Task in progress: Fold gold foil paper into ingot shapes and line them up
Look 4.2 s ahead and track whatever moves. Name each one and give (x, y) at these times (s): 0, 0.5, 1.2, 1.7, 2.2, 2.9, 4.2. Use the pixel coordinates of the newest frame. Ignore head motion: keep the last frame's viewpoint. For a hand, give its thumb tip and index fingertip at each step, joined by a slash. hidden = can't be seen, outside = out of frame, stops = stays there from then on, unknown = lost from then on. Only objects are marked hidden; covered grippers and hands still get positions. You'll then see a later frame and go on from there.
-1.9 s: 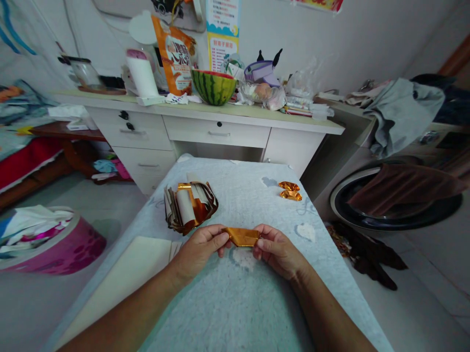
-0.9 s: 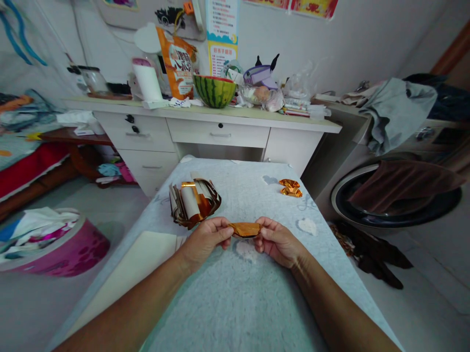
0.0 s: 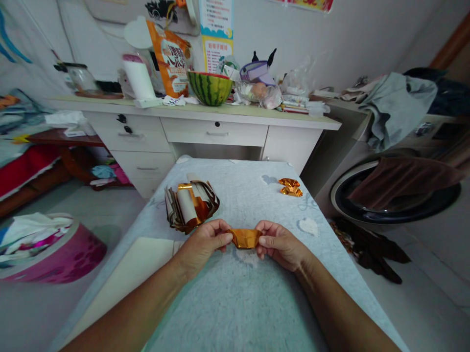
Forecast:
gold foil ingot: (245, 239) (245, 240) (246, 244) (247, 245) (247, 248) (248, 238) (253, 217)
left hand: (235, 236)/(230, 235) (234, 236)/(230, 236) (237, 239)/(232, 239) (239, 243)/(231, 242) (238, 246)/(232, 244) (227, 244)/(235, 247) (235, 236)/(234, 220)
right hand: (260, 241)/(257, 236) (259, 242)/(259, 239) (260, 245)/(258, 242) (262, 244)/(259, 241) (261, 247)/(259, 244) (258, 227)/(257, 225) (266, 220)/(267, 219)

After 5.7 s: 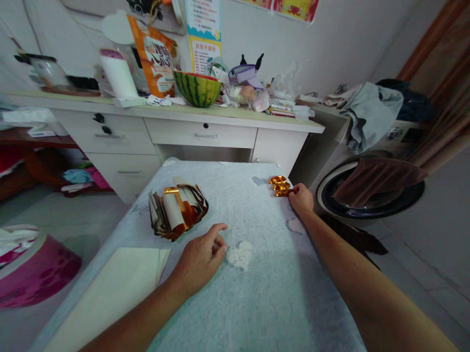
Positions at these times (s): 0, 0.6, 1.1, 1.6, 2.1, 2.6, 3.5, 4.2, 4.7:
gold foil sheet with white back: (173, 210) (173, 210) (173, 210) (170, 200) (196, 219) (238, 237) (237, 242) (238, 251) (241, 257)
left hand: (223, 247)/(229, 230) (220, 248)/(223, 249) (216, 247)/(213, 253) (184, 221)/(187, 207) (189, 228)/(199, 216) (209, 243)/(217, 224) (226, 237)/(224, 227) (229, 269)/(236, 258) (232, 262)/(230, 267)
right hand: (293, 194)/(292, 190) (267, 210)/(265, 205) (228, 225)/(223, 225) (229, 227)/(223, 226) (229, 222)/(225, 225) (258, 198)/(244, 202) (250, 233)/(242, 233) (253, 256)/(248, 259) (250, 255)/(255, 264)

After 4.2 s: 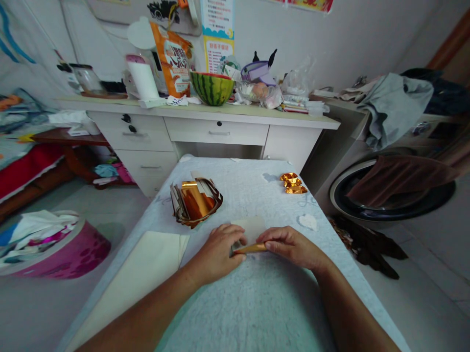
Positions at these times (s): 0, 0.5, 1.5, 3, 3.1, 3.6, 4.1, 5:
left hand: (242, 257)/(248, 247) (245, 250)/(243, 255) (233, 245)/(232, 239) (241, 247)/(240, 249) (242, 248)/(240, 249) (241, 250)/(239, 250) (241, 253)/(242, 250) (236, 267)/(245, 246)
right hand: (265, 245)/(259, 249) (262, 245)/(266, 254) (261, 241)/(266, 241) (262, 236)/(255, 235) (262, 236)/(255, 235) (262, 235)/(255, 234) (263, 236)/(256, 234) (239, 258)/(255, 242)

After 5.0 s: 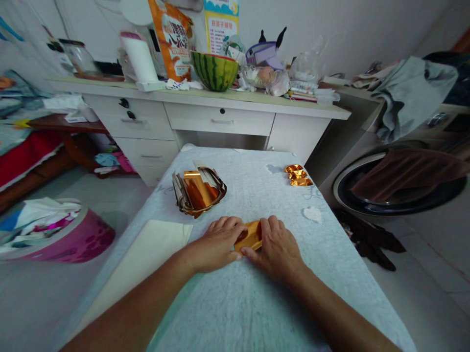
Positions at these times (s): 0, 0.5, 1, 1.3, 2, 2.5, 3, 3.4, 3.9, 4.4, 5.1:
left hand: (240, 256)/(249, 236) (238, 255)/(246, 233) (239, 252)/(242, 225) (237, 252)/(243, 223) (236, 251)/(246, 223) (237, 251)/(247, 233) (240, 252)/(255, 245) (235, 253)/(255, 245) (243, 255)/(253, 243) (241, 258)/(252, 241) (243, 261)/(248, 245)
right hand: (243, 248)/(260, 232) (241, 249)/(260, 233) (242, 249)/(261, 232) (255, 246)/(268, 220) (274, 235)/(276, 221) (266, 233)/(263, 223) (266, 235)/(263, 221) (266, 235)/(259, 222) (256, 241)/(260, 225) (260, 246)/(263, 221) (271, 252)/(263, 241)

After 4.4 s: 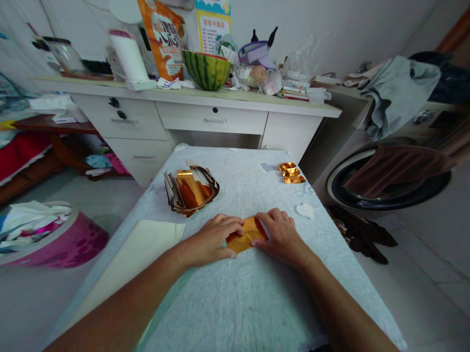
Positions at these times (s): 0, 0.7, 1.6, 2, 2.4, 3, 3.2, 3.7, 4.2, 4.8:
gold foil sheet with white back: (248, 235) (246, 234) (248, 225) stops
left hand: (234, 255)/(244, 238) (236, 258)/(241, 242) (240, 234)/(237, 240) (238, 241)/(239, 244) (242, 243)/(239, 244) (237, 234)/(233, 241) stops
right hand: (253, 243)/(256, 218) (264, 249)/(256, 237) (262, 233)/(257, 235) (264, 237)/(257, 240) (259, 234)/(256, 238) (258, 229)/(259, 233) (258, 231)/(260, 232) stops

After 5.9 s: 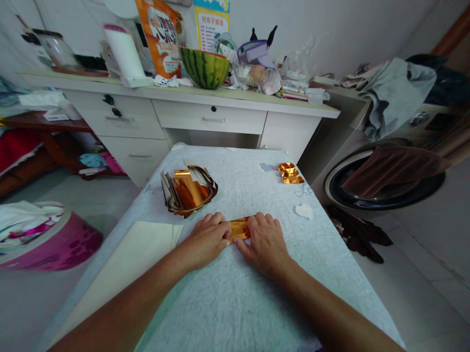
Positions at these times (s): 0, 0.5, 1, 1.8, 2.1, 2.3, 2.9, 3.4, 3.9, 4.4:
gold foil sheet with white back: (239, 229) (244, 229) (244, 229) (242, 230) (245, 229) (247, 227) (244, 231) (255, 219) (253, 227) (242, 223)
left hand: (228, 240)/(227, 241) (227, 242)/(228, 242) (225, 241)/(227, 242) (230, 240)/(232, 220) (231, 237)/(232, 229) (230, 231)/(231, 229) (236, 218)/(231, 208) (237, 225)/(243, 221) (236, 221)/(230, 209) (231, 215)/(223, 225)
right hand: (236, 238)/(249, 230) (252, 233)/(260, 219) (265, 229)/(265, 214) (258, 232)/(258, 228) (259, 230)/(260, 230) (259, 226)/(262, 228) (260, 221)/(262, 223) (267, 210)/(273, 215) (266, 210)/(268, 219) (263, 221)/(261, 224)

